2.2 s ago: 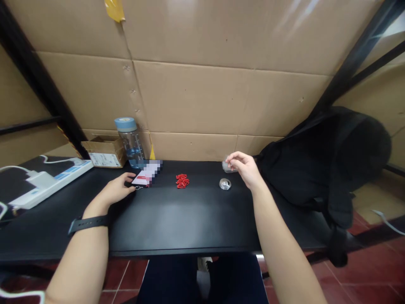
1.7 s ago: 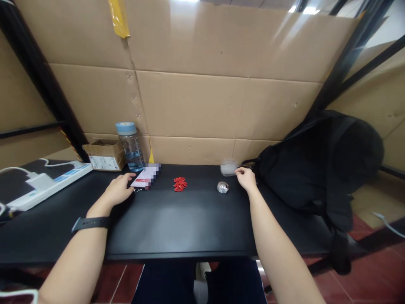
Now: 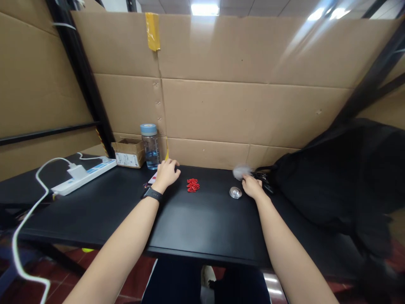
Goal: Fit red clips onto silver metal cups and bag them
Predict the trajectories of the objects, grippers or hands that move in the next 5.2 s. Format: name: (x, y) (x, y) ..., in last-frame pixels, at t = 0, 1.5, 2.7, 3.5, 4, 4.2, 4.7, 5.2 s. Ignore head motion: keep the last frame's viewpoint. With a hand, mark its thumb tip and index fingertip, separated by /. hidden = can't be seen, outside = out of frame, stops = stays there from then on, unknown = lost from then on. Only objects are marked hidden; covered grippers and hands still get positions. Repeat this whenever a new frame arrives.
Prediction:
silver metal cup: (235, 192) (237, 186) (234, 182) (214, 180) (213, 182) (215, 180) (217, 183) (217, 193)
small red clip: hidden (196, 175) (194, 173) (210, 179) (210, 181) (212, 180) (215, 182) (219, 191)
left hand: (178, 170)/(179, 166) (194, 179)/(193, 179) (196, 174)/(197, 173) (212, 181)/(212, 182) (209, 182)/(210, 183) (209, 181)/(210, 182) (212, 183)/(214, 181) (201, 181)/(202, 179)
right hand: (244, 181)/(240, 178) (232, 191)/(231, 184) (228, 185)/(230, 177) (211, 189)/(214, 174) (209, 189)/(214, 180) (215, 180)/(212, 183) (215, 186)/(214, 188) (220, 189)/(220, 191)

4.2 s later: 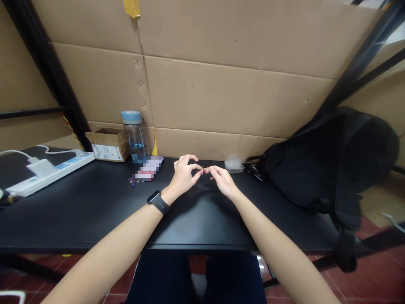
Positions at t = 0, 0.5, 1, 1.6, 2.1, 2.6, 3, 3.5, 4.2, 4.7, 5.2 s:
silver metal cup: (208, 171) (209, 173) (210, 184) stops
silver metal cup: hidden hidden hidden (226, 182) (226, 182) (226, 182) (227, 181) (226, 159) (209, 168) (204, 170) (203, 169)
small red clip: (205, 171) (207, 172) (212, 182) stops
small red clip: hidden hidden hidden hidden hidden hidden (187, 177) (189, 178) (200, 170) stops
left hand: (201, 172)/(202, 173) (205, 173)/(207, 171) (193, 172)/(194, 171) (202, 162)/(202, 144) unknown
right hand: (207, 171)/(205, 174) (207, 176)/(207, 178) (212, 179)/(212, 181) (223, 186)/(223, 178) (225, 187)/(223, 178) (226, 187)/(224, 178) (226, 186)/(225, 178) (217, 164)/(219, 158) (205, 175)/(206, 163) (199, 177)/(202, 163) (198, 177)/(201, 163)

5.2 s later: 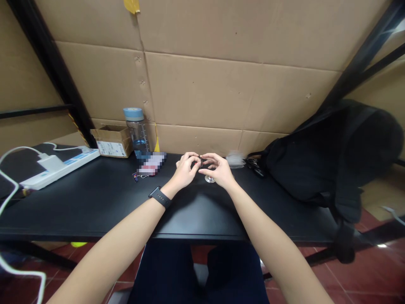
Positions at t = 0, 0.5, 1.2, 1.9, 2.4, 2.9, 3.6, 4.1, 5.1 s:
silver metal cup: (209, 178) (209, 178) (209, 178) (209, 178) (210, 178) (207, 164) (208, 166) (250, 153) (237, 152)
silver metal cup: (204, 163) (205, 161) (206, 162) (208, 167) (202, 169) (204, 164) (205, 166) (246, 152) (234, 151)
small red clip: (213, 176) (213, 176) (213, 176) (213, 176) (213, 175) (210, 165) (210, 167) (220, 163) (239, 155)
small red clip: (199, 163) (200, 163) (202, 165) (204, 170) (198, 166) (199, 164) (201, 166) (242, 151) (229, 151)
left hand: (199, 163)/(200, 165) (199, 163)/(199, 164) (200, 160)/(202, 162) (204, 173)/(204, 173) (200, 168)/(200, 169) (200, 165)/(200, 166) (201, 166)/(201, 165) (224, 170)/(223, 172) (208, 191)/(209, 181)
right hand: (199, 171)/(202, 157) (204, 163)/(207, 155) (206, 167)/(208, 155) (208, 168)/(207, 158) (213, 177)/(212, 179) (208, 163)/(208, 165) (207, 162)/(204, 158) (241, 152)/(245, 146) (230, 154)/(231, 146)

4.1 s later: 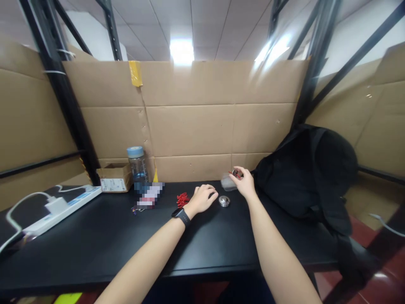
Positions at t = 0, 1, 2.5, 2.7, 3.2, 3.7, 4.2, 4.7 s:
silver metal cup: (238, 174) (225, 175) (208, 202) (205, 202) (207, 200) (207, 198) (207, 192) (205, 198)
silver metal cup: (235, 173) (223, 174) (207, 202) (203, 203) (205, 201) (205, 199) (205, 193) (204, 197)
small red clip: (211, 186) (228, 177) hidden hidden hidden hidden hidden hidden
small red clip: (232, 173) (219, 174) hidden hidden hidden hidden hidden hidden
small clear plastic bag: hidden (208, 209) (201, 201) (201, 201) (203, 202) (204, 204) (205, 194) (205, 199)
left hand: (217, 193)/(218, 194) (204, 217)/(204, 206) (203, 215)/(205, 201) (203, 215)/(206, 200) (203, 216)/(207, 201) (203, 217)/(206, 197) (202, 214)/(206, 200) (200, 201)/(200, 198)
right hand: (231, 174)/(234, 168) (220, 178)/(220, 169) (205, 215)/(207, 206) (203, 214)/(205, 203) (205, 212)/(203, 200) (206, 202)/(206, 195) (208, 195)/(206, 191) (215, 194)/(207, 191)

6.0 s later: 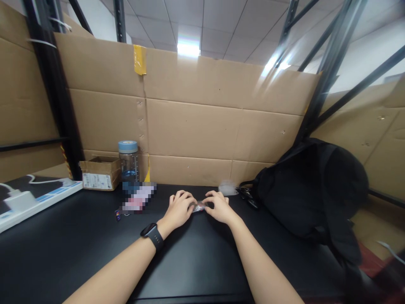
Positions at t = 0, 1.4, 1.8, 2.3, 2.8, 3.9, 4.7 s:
silver metal cup: (200, 208) (199, 205) (203, 193) (186, 190) (176, 189) (171, 187) (165, 188)
silver metal cup: (198, 208) (197, 205) (202, 193) (185, 190) (174, 189) (169, 188) (164, 188)
small clear plastic bag: (199, 207) (199, 206) (201, 193) (185, 191) (174, 190) (169, 188) (164, 189)
left hand: (194, 205)/(196, 204) (203, 218)/(205, 211) (209, 203)/(207, 194) (194, 194)/(192, 193) (182, 193)/(178, 195) (180, 191)/(176, 190) (176, 192)/(171, 191)
right hand: (206, 209)/(202, 204) (209, 202)/(209, 201) (211, 201)/(212, 200) (211, 201)/(212, 201) (214, 201)/(214, 200) (212, 203)/(212, 202) (227, 194)/(226, 193)

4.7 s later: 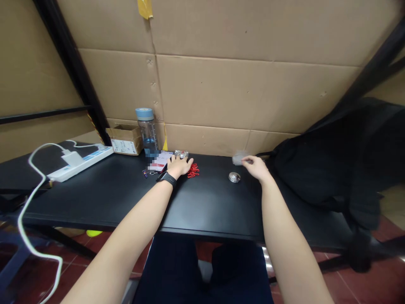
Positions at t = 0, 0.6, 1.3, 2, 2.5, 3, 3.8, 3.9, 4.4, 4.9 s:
silver metal cup: (234, 177) (234, 177) (234, 177) (234, 177) (234, 177) (234, 177) (234, 177) (234, 177) (234, 175) (222, 159)
small red clip: hidden hidden hidden hidden hidden hidden hidden hidden (195, 163) (208, 154)
small clear plastic bag: (239, 158) (239, 158) (239, 158) (240, 157) (240, 157) (215, 167) stops
left hand: (193, 159)/(187, 159) (192, 160)/(190, 157) (190, 159)/(189, 160) (190, 159)/(189, 158) (190, 158)/(190, 158) (193, 165)/(194, 165) (190, 161)/(191, 165) (191, 161)/(191, 164) (192, 162)/(192, 165) (207, 155)/(205, 158)
right hand: (242, 164)/(241, 163) (245, 169)/(243, 165) (242, 166)/(241, 163) (248, 159)/(245, 160) (251, 155)/(248, 155) (217, 172)/(216, 175) (231, 175)/(231, 168) (232, 179)/(231, 170) (234, 180)/(231, 171) (219, 165)/(221, 152)

